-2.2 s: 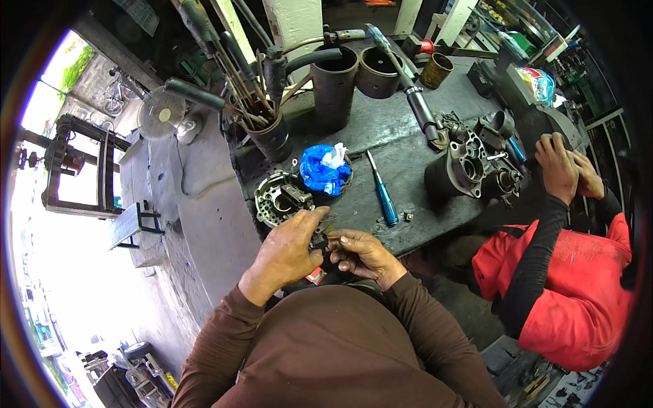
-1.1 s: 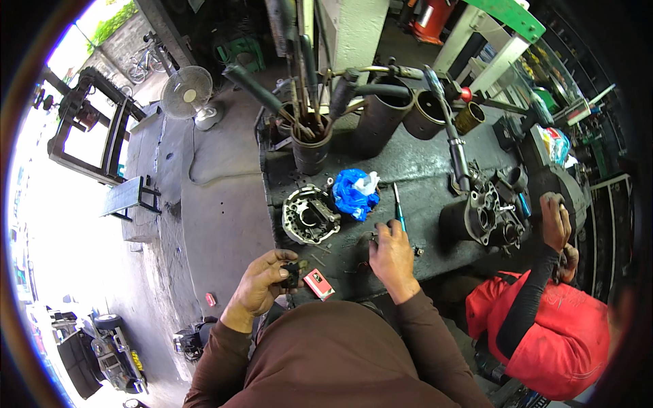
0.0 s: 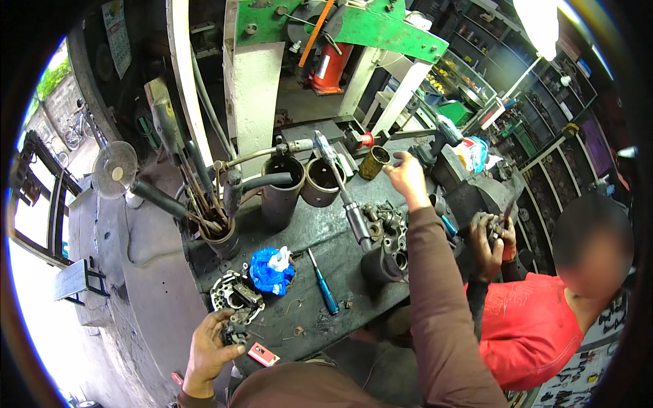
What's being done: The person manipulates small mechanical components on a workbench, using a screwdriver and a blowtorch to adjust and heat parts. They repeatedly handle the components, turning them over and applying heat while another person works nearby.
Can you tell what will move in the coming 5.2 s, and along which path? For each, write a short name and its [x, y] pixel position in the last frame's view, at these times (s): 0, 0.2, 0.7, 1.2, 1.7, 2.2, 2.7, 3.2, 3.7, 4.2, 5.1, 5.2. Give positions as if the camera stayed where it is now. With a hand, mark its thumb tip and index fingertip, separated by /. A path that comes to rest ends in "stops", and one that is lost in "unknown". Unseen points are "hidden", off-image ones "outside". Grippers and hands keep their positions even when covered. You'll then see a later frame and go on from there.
small black brush holder with metal tab: [235, 331] [227, 346] [210, 342] [204, 330] [211, 338] [213, 338] [220, 340] [227, 336] [224, 331] [224, 332] [228, 338] [228, 338]
left hand: [244, 350]/[230, 313] [239, 360]/[221, 328] [221, 352]/[206, 329] [224, 337]/[193, 310] [227, 346]/[207, 318] [208, 340]/[205, 318] [217, 342]/[215, 323] [223, 337]/[218, 335] [222, 331]/[218, 326] [222, 330]/[219, 323] [227, 336]/[225, 328] [227, 336]/[225, 326]
right hand: [386, 167]/[397, 156] [373, 161]/[391, 142] [372, 160]/[388, 154] [397, 129]/[409, 120] [241, 361]/[223, 329] [238, 365]/[225, 328] [242, 357]/[235, 323] [250, 357]/[243, 328] [248, 355]/[231, 325] [241, 360]/[224, 329] [243, 363]/[230, 337] [241, 363]/[229, 336]

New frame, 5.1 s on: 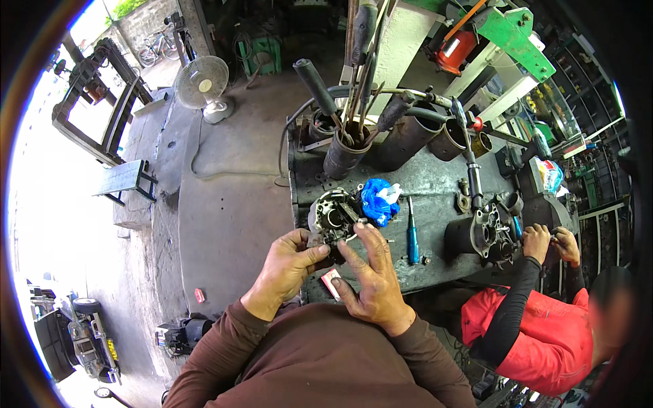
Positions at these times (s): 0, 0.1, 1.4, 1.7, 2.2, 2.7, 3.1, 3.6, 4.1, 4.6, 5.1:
small black brush holder with metal tab: [326, 248] [327, 248] [280, 230] [274, 216] [270, 217] [268, 217] [258, 219] [241, 224] [241, 224] [246, 221] [253, 212]
large soldering iron with black handle: [469, 155] [469, 155] [479, 159] [400, 221] [346, 244] [340, 242] [324, 244] [297, 250] [291, 250] [298, 246] [303, 232]
left hand: [324, 246]/[322, 238] [325, 246]/[323, 236] [269, 229]/[276, 209] [271, 221]/[267, 200] [280, 225]/[267, 205] [280, 224]/[266, 207] [271, 226]/[257, 212] [253, 231]/[242, 217] [250, 229]/[241, 214] [245, 224]/[250, 213] [253, 220]/[259, 204]
right hand: [333, 279]/[336, 245] [331, 278]/[336, 243] [461, 200]/[468, 197] [418, 266]/[431, 249] [389, 278]/[393, 252] [381, 278]/[385, 251] [367, 280]/[371, 254] [338, 286]/[342, 260] [327, 291]/[333, 265] [342, 284]/[342, 258] [358, 269]/[352, 243]

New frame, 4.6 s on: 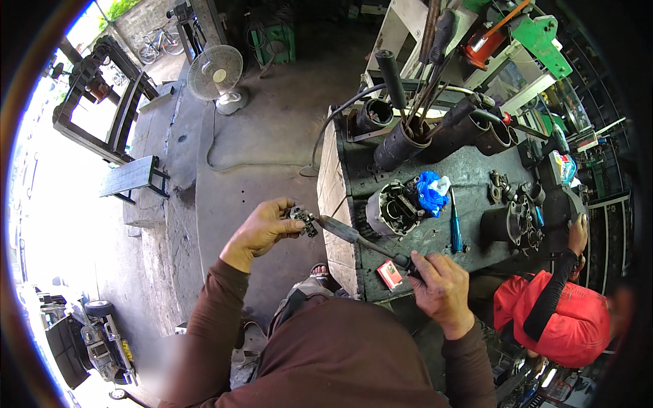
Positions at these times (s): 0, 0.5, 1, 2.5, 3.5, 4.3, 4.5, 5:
small black brush holder with metal tab: [303, 219] [309, 209] [312, 207] [314, 212] [311, 203] stops
large soldering iron with black handle: [369, 245] [376, 231] [379, 226] [386, 234] [380, 235] stops
left hand: [304, 223]/[305, 211] [311, 219]/[314, 201] [310, 215]/[318, 195] [322, 228]/[321, 207] [325, 210]/[309, 193] [326, 216]/[308, 201] stops
right hand: [410, 279]/[414, 254] [427, 264]/[425, 239] [428, 259]/[430, 232] [436, 266]/[436, 240] [414, 280]/[426, 254] [420, 279]/[429, 251] stops

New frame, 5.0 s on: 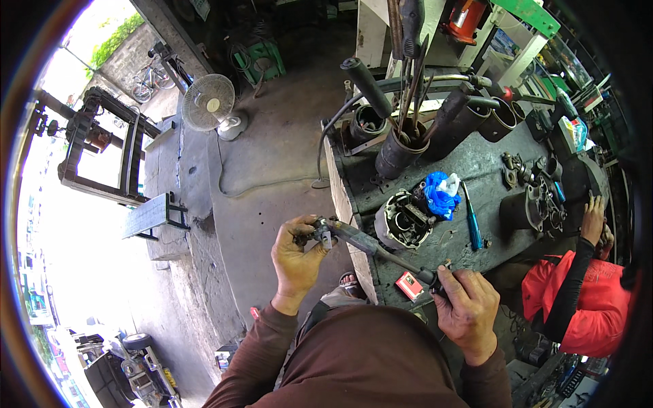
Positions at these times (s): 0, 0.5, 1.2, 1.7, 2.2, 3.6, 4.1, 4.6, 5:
small black brush holder with metal tab: [315, 235] [313, 237] [324, 243] [331, 265] [349, 298] [361, 279] [363, 281] stops
large soldering iron with black handle: [388, 256] [388, 256] [399, 267] [410, 290] [428, 316] [423, 321] [425, 320] stops
left hand: [333, 241]/[311, 229] [333, 243]/[311, 229] [328, 253]/[318, 232] [347, 270]/[329, 259] [359, 304]/[347, 290] [365, 288]/[363, 275] [369, 288]/[365, 275] stops
right hand: [436, 294]/[442, 268] [437, 295]/[441, 267] [446, 301]/[451, 274] [448, 318]/[455, 297] [456, 329]/[461, 313] [433, 349]/[444, 330] [437, 348]/[447, 329] stops

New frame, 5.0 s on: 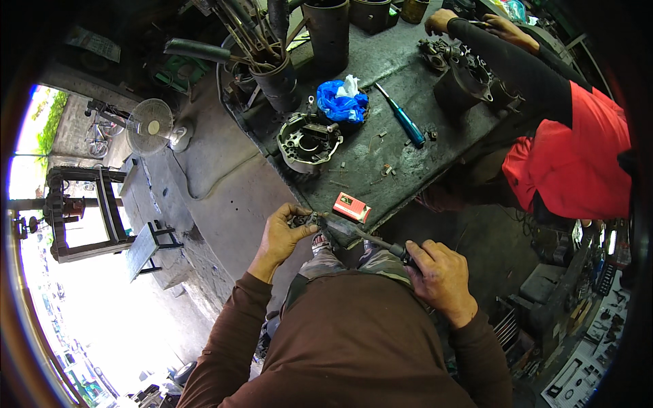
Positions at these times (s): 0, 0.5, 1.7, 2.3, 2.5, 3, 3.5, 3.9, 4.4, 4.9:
small black brush holder with metal tab: [307, 220] [307, 222] [288, 209] [303, 181] [286, 189] [283, 173] [286, 180] [316, 168] [431, 223] [530, 272]
large soldering iron with black handle: [371, 239] [374, 239] [425, 136] [400, 47] [398, 36] [382, 7] [386, 14] stops
left hand: [316, 229]/[307, 215] [314, 228]/[308, 218] [296, 226]/[276, 206] [322, 192]/[293, 180] [311, 191]/[282, 182] [304, 179]/[277, 171] [303, 190]/[276, 183] [339, 178]/[307, 170] [433, 244]/[423, 218] [525, 286]/[529, 269]
right hand: [410, 271]/[410, 244] [412, 270]/[414, 243] [442, 185]/[453, 166] [432, 86]/[426, 85] [427, 75]/[422, 76] [394, 29]/[392, 35] [443, 85]/[440, 83] [403, 167]/[400, 152] [451, 230]/[453, 221] [467, 275]/[464, 274]

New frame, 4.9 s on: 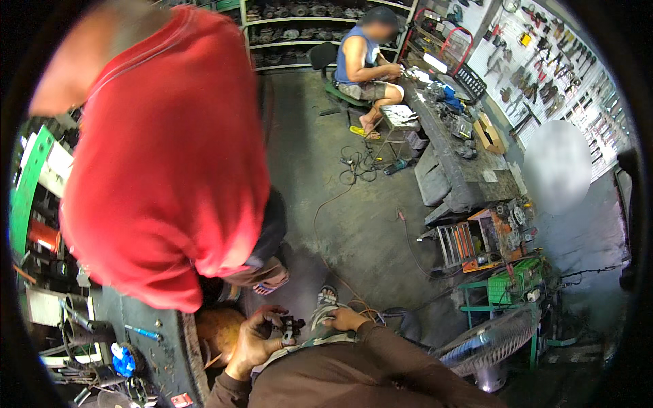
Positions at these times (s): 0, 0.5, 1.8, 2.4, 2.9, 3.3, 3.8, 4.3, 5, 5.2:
small black brush holder with metal tab: [287, 327] [379, 204] [332, 100] [339, 100] [353, 74] [356, 81] [354, 87] [347, 91] [343, 86] [341, 84]
thin metal pick: hidden hidden [398, 117] [397, 119] [371, 77] [366, 62] [364, 68] [354, 80] [346, 85] [345, 84]
left hand: [296, 343]/[281, 327] [386, 216]/[376, 201] [339, 101]/[327, 101] [345, 101]/[334, 101] [362, 76]/[348, 76] [366, 83]/[353, 80] [360, 91]/[351, 85] [351, 98]/[345, 87] [346, 93]/[343, 83] [346, 90]/[341, 81]
right hand: [322, 322]/[329, 315] [348, 309]/[347, 312] [397, 122]/[398, 122] [398, 122]/[398, 124] [379, 82]/[373, 80] [373, 67]/[369, 67] [366, 71]/[365, 72] [357, 83]/[357, 83] [349, 86]/[353, 89] [346, 86]/[347, 89]

